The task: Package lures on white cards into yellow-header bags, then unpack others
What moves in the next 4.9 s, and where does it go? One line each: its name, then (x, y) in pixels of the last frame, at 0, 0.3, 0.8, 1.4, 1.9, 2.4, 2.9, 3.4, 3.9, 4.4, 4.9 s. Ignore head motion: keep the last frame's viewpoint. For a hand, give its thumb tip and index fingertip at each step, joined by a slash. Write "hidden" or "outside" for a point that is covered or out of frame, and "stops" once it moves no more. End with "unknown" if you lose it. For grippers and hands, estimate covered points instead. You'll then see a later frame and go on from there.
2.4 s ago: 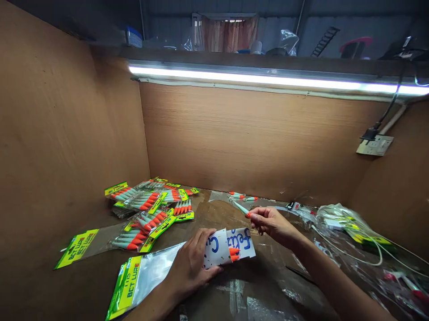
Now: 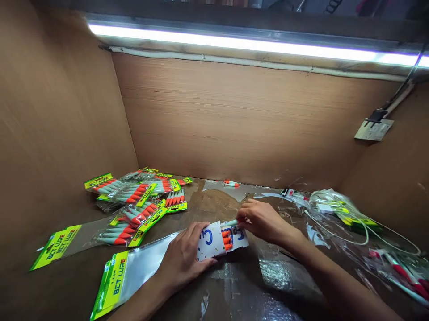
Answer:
white folded card with blue lettering: (219, 239) (217, 241) (220, 241) (224, 245) (226, 251) (227, 262) (227, 263) (225, 276) (249, 272) (256, 259) (260, 260)
clear bag with yellow header: (135, 270) (135, 270) (135, 270) (135, 270) (135, 270) (135, 270) (135, 270) (152, 274) (154, 263) (183, 260) outside
pale green lure with orange tip: (230, 224) (225, 228) (224, 230) (227, 238) (232, 249) hidden hidden hidden hidden hidden hidden
pale green lure with orange tip: (233, 185) (233, 185) (232, 184) (241, 204) (238, 235) (239, 250) hidden hidden hidden hidden hidden
bunch of orange-tipped lures: (227, 241) (228, 240) (228, 241) (231, 246) (234, 253) (241, 265) (241, 273) (242, 269) (243, 264) (246, 252) (252, 258)
left hand: (211, 259)/(212, 226) (211, 261)/(212, 228) (211, 264)/(212, 228) (214, 267)/(216, 232) (218, 274)/(220, 236) (224, 287)/(225, 247) (225, 291)/(229, 246) (167, 246)/(165, 239) (182, 225)/(182, 222) (190, 220)/(193, 217) (210, 276)/(211, 255)
right hand: (239, 224)/(240, 224) (227, 223)/(225, 225) (230, 187)/(232, 185) (248, 209)/(242, 210) (248, 236)/(245, 235) (238, 250)/(234, 248) (239, 281)/(234, 241) (214, 301)/(199, 257) outside/(241, 285) (276, 284)/(265, 241) (292, 291)/(271, 236)

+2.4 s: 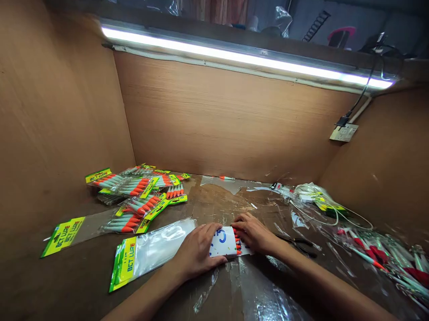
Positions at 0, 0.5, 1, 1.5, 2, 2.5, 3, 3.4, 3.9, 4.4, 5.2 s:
white folded card with blue lettering: (226, 241) (226, 241) (225, 249) (245, 244) (250, 237) (254, 236) (256, 252) (254, 264) (258, 249) (250, 270) (246, 277)
clear bag with yellow header: (152, 251) (152, 251) (163, 252) (167, 239) (194, 232) (195, 275) (195, 287) (198, 293) (199, 292) (199, 297) (201, 315)
bunch of orange-tipped lures: (238, 243) (238, 248) (239, 244) (240, 240) (241, 233) (247, 235) (248, 253) (246, 266) (252, 250) (243, 273) (240, 280)
left hand: (224, 260)/(224, 229) (225, 262)/(227, 227) (171, 232)/(169, 226) (186, 212)/(186, 210) (195, 205)/(196, 204) (214, 247)/(213, 234) (218, 260)/(215, 243) (222, 261)/(221, 247) (221, 265)/(220, 246) (229, 261)/(235, 241) (234, 259)/(233, 263)
right hand: (235, 231)/(232, 230) (237, 254)/(232, 224) (217, 268)/(203, 236) (252, 280)/(239, 255) (266, 255)/(257, 223) (278, 256)/(262, 216) (278, 269)/(259, 225) (280, 276)/(255, 234) (282, 267)/(262, 225) (279, 283)/(251, 240) (276, 291)/(248, 244)

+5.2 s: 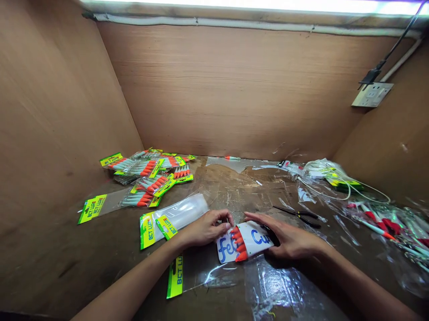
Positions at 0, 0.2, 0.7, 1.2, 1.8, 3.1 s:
clear bag with yellow header: (200, 267) (199, 262) (200, 260) (208, 250) (214, 241) (213, 243)
left hand: (233, 226)/(233, 230) (235, 226)/(233, 228) (237, 226)/(235, 229) (226, 269)/(240, 228) (230, 276)/(244, 230) (226, 273)/(233, 214)
right hand: (273, 253)/(248, 215) (271, 255)/(247, 217) (265, 257)/(240, 238) (265, 256)/(247, 238) (266, 255)/(247, 229) (260, 262)/(246, 234)

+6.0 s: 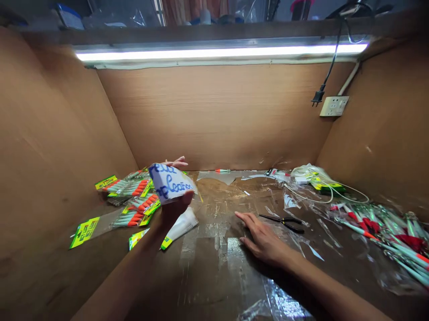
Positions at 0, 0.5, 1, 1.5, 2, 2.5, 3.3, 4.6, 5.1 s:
white folded card with blue lettering: hidden hidden (193, 182) (210, 206) (213, 205) (218, 203) (224, 183) (261, 182) (261, 182)
clear bag with yellow header: hidden hidden (208, 200) (215, 241) (214, 240) (218, 239) (218, 247) (231, 246) (231, 241)
bunch of orange-tipped lures: hidden hidden (213, 199) (215, 240) (214, 240) (218, 239) (217, 236) (237, 241) (236, 238)
right hand: (245, 241)/(236, 216) (246, 241)/(237, 216) (246, 240)/(237, 216) (229, 206)/(224, 209) (212, 200)/(212, 200) (215, 185)/(214, 183) (228, 168)/(227, 165) (258, 232)/(262, 238) (258, 236)/(254, 234)

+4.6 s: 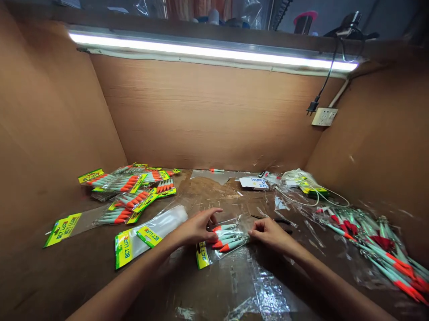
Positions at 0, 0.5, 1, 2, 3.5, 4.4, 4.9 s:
clear bag with yellow header: (223, 243) (224, 238) (226, 237) (226, 235) (221, 238) stops
left hand: (219, 239)/(225, 213) (221, 252)/(226, 235) (222, 251)/(228, 238) (241, 225)/(245, 228) (221, 254)/(221, 237) (218, 240)/(219, 241) (226, 235)/(235, 228)
right hand: (250, 230)/(253, 236) (250, 234)/(247, 232) (249, 234)/(244, 231) (250, 238)/(247, 235) (245, 230)/(237, 227) (244, 241)/(242, 241) (244, 239)/(242, 240)

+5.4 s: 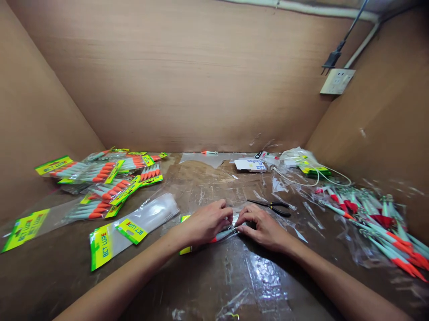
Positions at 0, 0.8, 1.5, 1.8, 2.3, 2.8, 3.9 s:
clear bag with yellow header: (211, 229) (210, 227) (209, 232) (205, 239) (203, 221) (190, 210) (194, 205)
bunch of orange-tipped lures: (223, 233) (218, 229) (214, 233) (209, 234) (207, 211) (192, 200) (195, 199)
left hand: (230, 222)/(230, 224) (232, 223)/(235, 222) (216, 247)/(220, 217) (207, 237)/(208, 214) (212, 214)/(208, 207) (190, 196)/(191, 198) (194, 203)/(191, 198)
right hand: (239, 228)/(237, 228) (234, 233)/(236, 233) (232, 240)/(228, 238) (232, 241)/(227, 236) (241, 204)/(241, 184) (194, 204)/(193, 202) (198, 201)/(203, 198)

